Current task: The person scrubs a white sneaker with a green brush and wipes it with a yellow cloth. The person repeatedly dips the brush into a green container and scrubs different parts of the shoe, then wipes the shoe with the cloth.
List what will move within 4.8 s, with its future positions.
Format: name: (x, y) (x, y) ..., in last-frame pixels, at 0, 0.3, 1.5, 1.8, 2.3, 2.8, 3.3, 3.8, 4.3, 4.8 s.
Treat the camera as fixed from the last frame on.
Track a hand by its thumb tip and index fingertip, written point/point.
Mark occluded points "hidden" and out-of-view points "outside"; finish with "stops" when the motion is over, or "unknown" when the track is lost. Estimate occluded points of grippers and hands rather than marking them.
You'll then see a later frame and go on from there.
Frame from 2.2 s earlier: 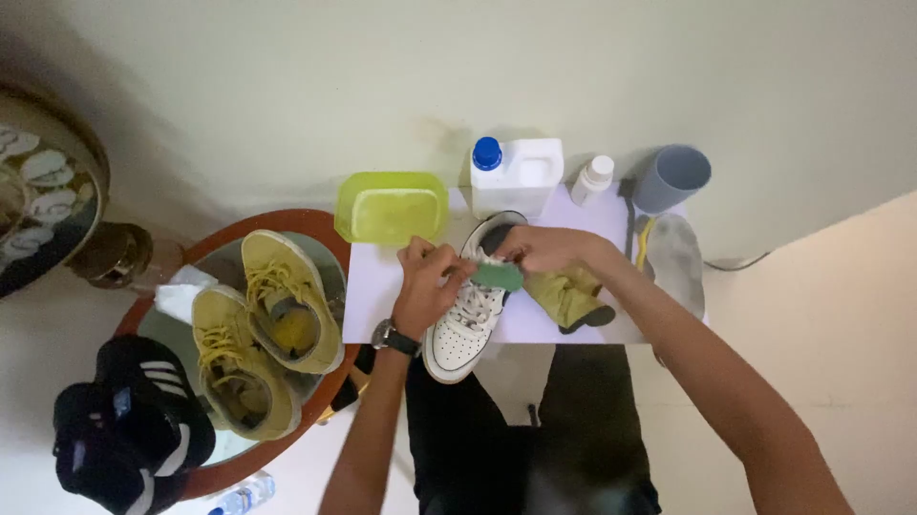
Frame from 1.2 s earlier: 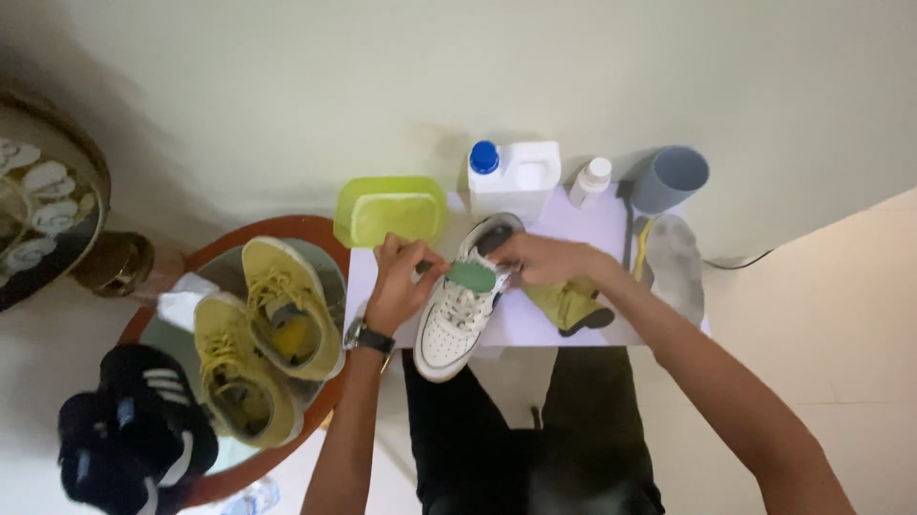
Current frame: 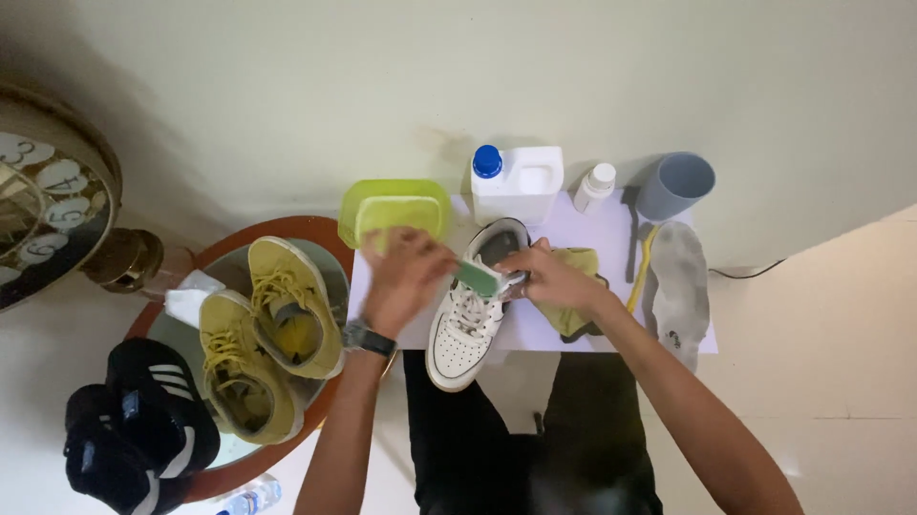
right hand: (513, 297)/(489, 282) (511, 297)/(486, 282) (503, 303)/(490, 282) (513, 299)/(484, 279) (502, 300)/(491, 279) (502, 300)/(497, 286) (501, 302)/(484, 275) (497, 305)/(484, 281) (508, 303)/(482, 273) (514, 297)/(477, 267)

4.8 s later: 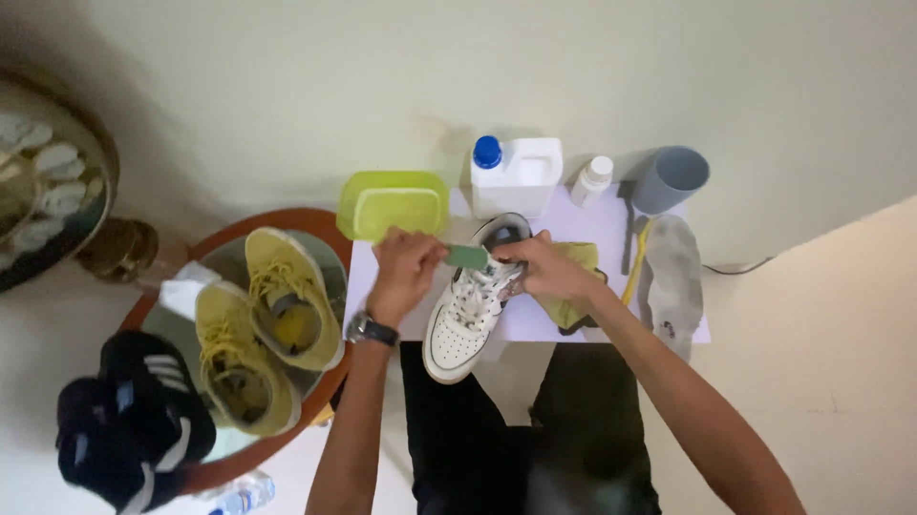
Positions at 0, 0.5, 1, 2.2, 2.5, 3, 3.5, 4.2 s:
white sneaker: (473, 298) (475, 296) (475, 298) (486, 301) (486, 301) (479, 296) (441, 326) (473, 333)
green brush: (453, 255) (456, 255) (449, 255) (563, 266) (499, 269) (434, 224) (507, 273) (452, 228)
yellow cloth: (573, 283) (573, 283) (573, 283) (589, 299) (541, 306) (459, 240) (469, 260) (499, 263)
left hand: (442, 253)/(445, 260) (448, 251)/(444, 260) (432, 257)/(443, 261) (575, 303)/(573, 285) (561, 290)/(496, 258) (469, 239)/(444, 230) (518, 286)/(494, 278) (495, 230)/(468, 222)
right hand: (513, 288)/(476, 258) (506, 295)/(481, 261) (507, 294)/(475, 260) (582, 281)/(578, 293) (546, 343)/(535, 251) (506, 307)/(492, 263) (506, 299)/(511, 284) (502, 316)/(525, 205)

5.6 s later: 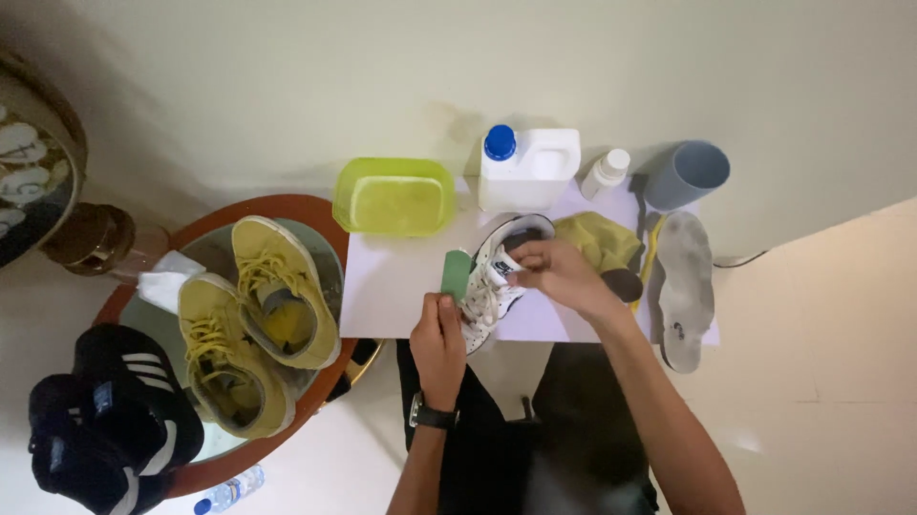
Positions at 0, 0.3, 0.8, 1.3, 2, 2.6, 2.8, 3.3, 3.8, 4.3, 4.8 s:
green brush: (453, 285) (458, 288) (467, 290) (464, 290) (496, 274) (434, 319) (450, 322) (462, 265) (504, 287) (463, 257) (405, 230)
left hand: (439, 298)/(455, 319) (444, 300)/(457, 319) (452, 302)/(462, 319) (449, 297)/(464, 320) (481, 275)/(469, 311) (427, 334)/(428, 354) (442, 340)/(445, 345) (447, 257)/(443, 262) (490, 277)/(489, 277) (442, 258)/(440, 262) (388, 228)/(388, 239)
right hand: (517, 279)/(512, 263) (510, 269)/(507, 265) (507, 265)/(508, 268) (525, 259)/(512, 266) (510, 295)/(497, 268) (523, 281)/(515, 252) (521, 292)/(515, 248) (518, 297)/(517, 270) (528, 288)/(513, 268) (521, 296)/(507, 270) (514, 290)/(513, 266)

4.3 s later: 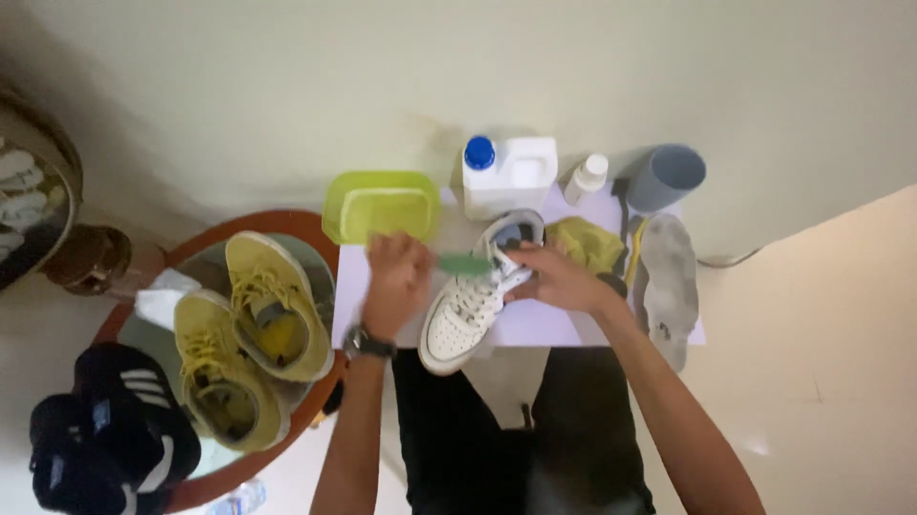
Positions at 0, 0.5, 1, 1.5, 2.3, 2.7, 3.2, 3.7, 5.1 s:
green brush: (449, 263) (390, 239) (391, 210) (415, 227) (460, 260) (490, 289) (465, 280) (443, 277) (427, 334)
left hand: (427, 265)/(426, 269) (372, 237)/(374, 248) (375, 209)/(366, 214) (401, 225)/(406, 238) (457, 255)/(439, 251) (489, 279)/(473, 277) (454, 279)/(447, 276) (433, 274)/(419, 270) (403, 322)/(402, 334)

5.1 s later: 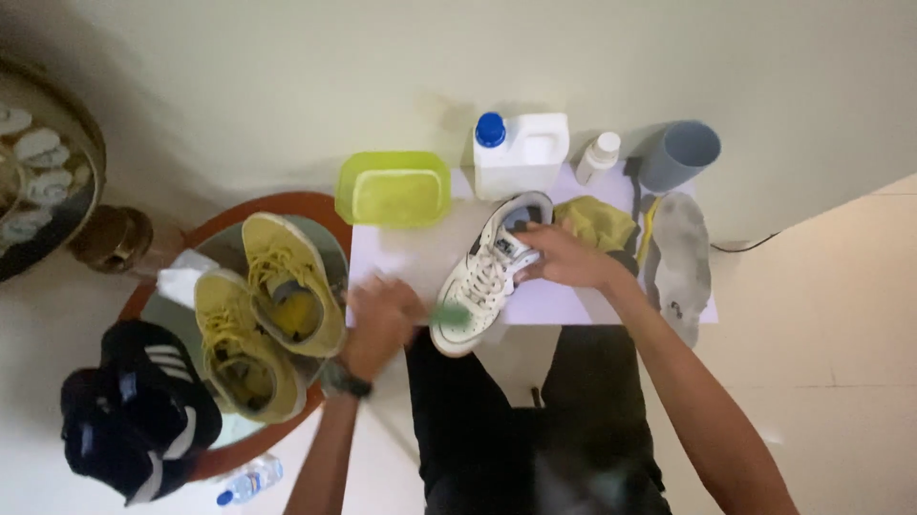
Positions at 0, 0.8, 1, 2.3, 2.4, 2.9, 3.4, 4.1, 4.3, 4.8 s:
green brush: (438, 313) (442, 312) (429, 291) (459, 291) (438, 281) (485, 268) (573, 274) (602, 233) stops
yellow cloth: (596, 226) (596, 226) (596, 226) (596, 226) (582, 233) (588, 217) (678, 243) (695, 275) (596, 272) (392, 313)
left hand: (415, 302)/(413, 314) (424, 310)/(423, 306) (425, 286)/(408, 290) (452, 287)/(437, 294) (424, 270)/(427, 292) (482, 284)/(491, 308) (567, 286)/(581, 290) (614, 266)/(609, 251) (615, 299)/(605, 269) (394, 321)/(372, 300)
right hand: (510, 281)/(496, 258) (510, 284)/(498, 260) (511, 285)/(496, 257) (552, 245)/(539, 205) (579, 244)/(577, 195) (601, 214)/(600, 233) (690, 244)/(702, 232) (708, 290)/(721, 268) (615, 290)/(611, 274) (529, 275)/(527, 250)

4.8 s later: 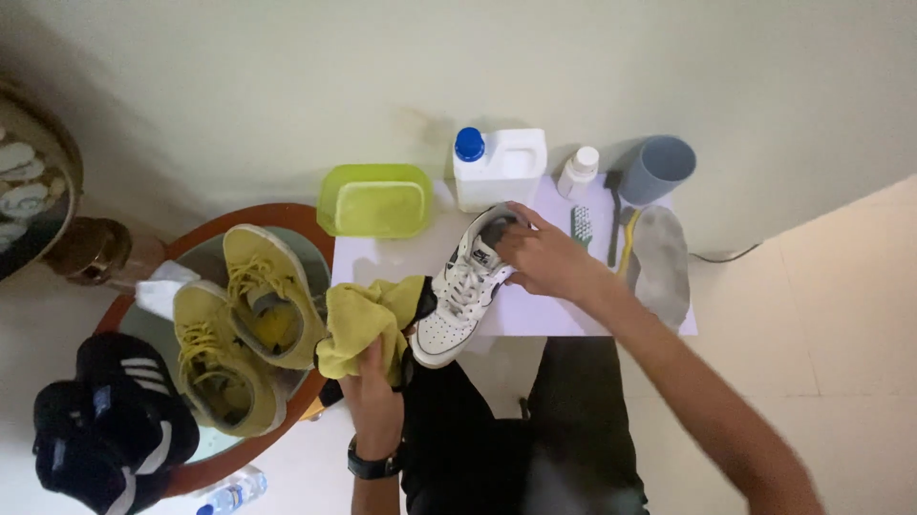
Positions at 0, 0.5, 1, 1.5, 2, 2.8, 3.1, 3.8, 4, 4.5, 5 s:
white sneaker: (464, 285) (448, 309) (506, 305) (496, 310) (499, 308) (490, 309) (452, 300) (476, 299) (470, 293) (479, 278) (470, 262)
yellow cloth: (368, 323) (512, 325) (457, 292) (404, 272) (449, 268) (493, 271) (583, 286) (408, 294) (388, 308) (435, 288) (540, 287)
left hand: (370, 332)/(351, 310) (517, 355)/(527, 338) (466, 319)/(437, 270) (414, 281)/(382, 259) (460, 284)/(429, 250) (515, 277)/(498, 251) (610, 313)/(592, 272) (424, 303)/(402, 284) (398, 316)/(370, 304) (449, 301)/(430, 283) (562, 309)/(574, 294)
right hand: (509, 285)/(507, 260) (514, 315)/(510, 314) (519, 317)/(529, 324) (524, 331)/(528, 326) (524, 312)/(537, 328) (494, 311)/(512, 295) (486, 345)/(496, 345) (494, 310)/(495, 335) (490, 315)/(487, 317) (523, 309)/(561, 217) (540, 304)/(580, 210)

